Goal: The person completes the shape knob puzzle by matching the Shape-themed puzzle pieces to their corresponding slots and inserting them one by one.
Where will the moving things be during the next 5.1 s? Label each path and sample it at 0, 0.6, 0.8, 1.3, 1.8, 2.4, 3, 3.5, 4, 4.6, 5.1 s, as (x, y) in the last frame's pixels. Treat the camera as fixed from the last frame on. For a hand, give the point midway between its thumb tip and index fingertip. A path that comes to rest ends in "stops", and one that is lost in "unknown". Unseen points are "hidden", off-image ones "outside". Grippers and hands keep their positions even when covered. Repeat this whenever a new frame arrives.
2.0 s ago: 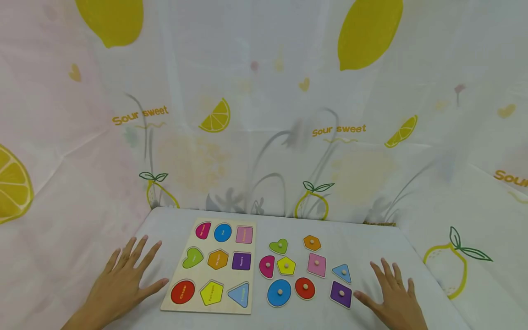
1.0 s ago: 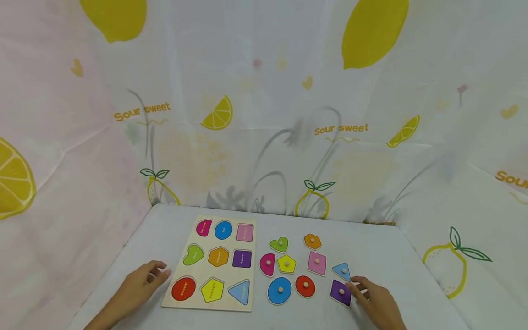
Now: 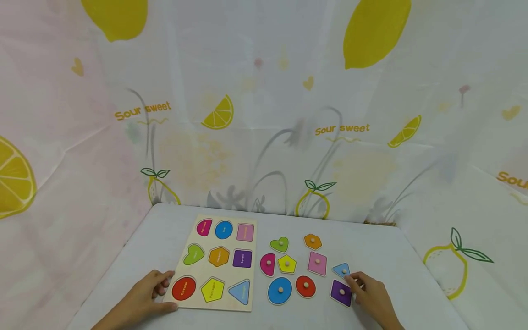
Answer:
light blue triangle puzzle piece: (342, 271) (342, 271) (342, 271) (343, 271) (340, 270) (333, 267) (321, 267) (310, 269) (298, 271) (281, 276) (267, 281)
right hand: (343, 279) (343, 275) (341, 274) (340, 273) (338, 271) (330, 270) (317, 270) (306, 272) (294, 273) (277, 278) (263, 284)

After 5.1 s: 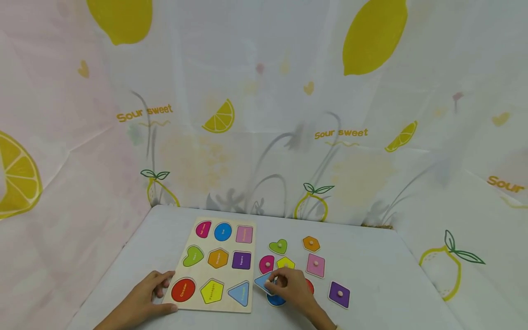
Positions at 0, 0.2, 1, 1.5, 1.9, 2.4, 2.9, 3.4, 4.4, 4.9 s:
light blue triangle puzzle piece: (266, 282) (261, 285) (246, 290) (243, 291) stops
right hand: (262, 285) (257, 287) (242, 292) (238, 294) (235, 296) (236, 294) (258, 275) (279, 269) stops

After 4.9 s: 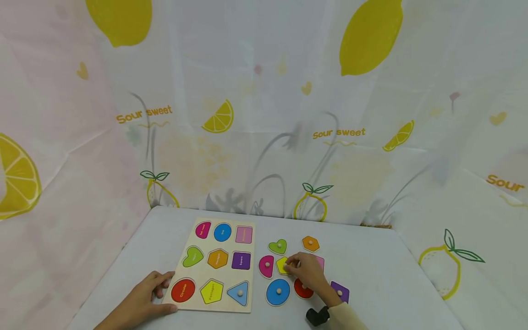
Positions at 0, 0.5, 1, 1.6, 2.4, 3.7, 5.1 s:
yellow pentagon puzzle piece: (285, 266) (283, 264) (274, 266) (262, 269) (238, 276) (212, 291) (211, 291)
right hand: (280, 267) (278, 266) (270, 268) (257, 272) (233, 279) (207, 294) (221, 289)

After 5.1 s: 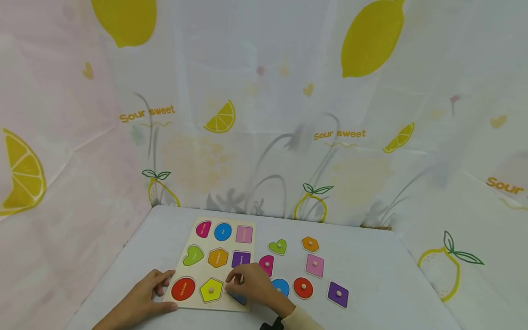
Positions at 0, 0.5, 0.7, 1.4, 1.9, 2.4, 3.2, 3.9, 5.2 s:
red circle puzzle piece: (303, 288) (303, 288) (303, 288) (303, 288) (303, 288) (304, 288) (302, 285) (294, 280) (268, 276)
right hand: (221, 288) (246, 283) (258, 281) (286, 284) (296, 287) (298, 289) (297, 286) (289, 281) (263, 277)

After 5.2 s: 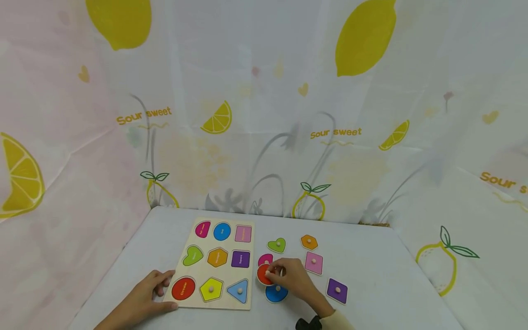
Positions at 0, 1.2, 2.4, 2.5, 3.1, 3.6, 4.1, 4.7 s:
red circle puzzle piece: (266, 274) (233, 279) (209, 286) (207, 286) (195, 288) (188, 288) (184, 288) (182, 288)
right hand: (262, 275) (228, 280) (204, 287) (202, 288) (190, 287) (183, 288) (178, 288) (178, 288)

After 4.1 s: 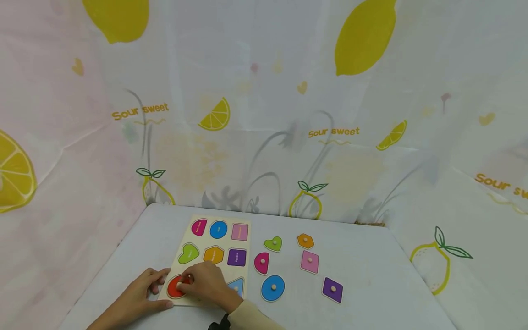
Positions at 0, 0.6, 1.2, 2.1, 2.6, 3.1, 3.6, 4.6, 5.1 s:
right hand: (173, 286) (173, 286) (206, 272) (268, 272) (299, 284) (323, 291) (329, 291) (327, 288) (324, 286)

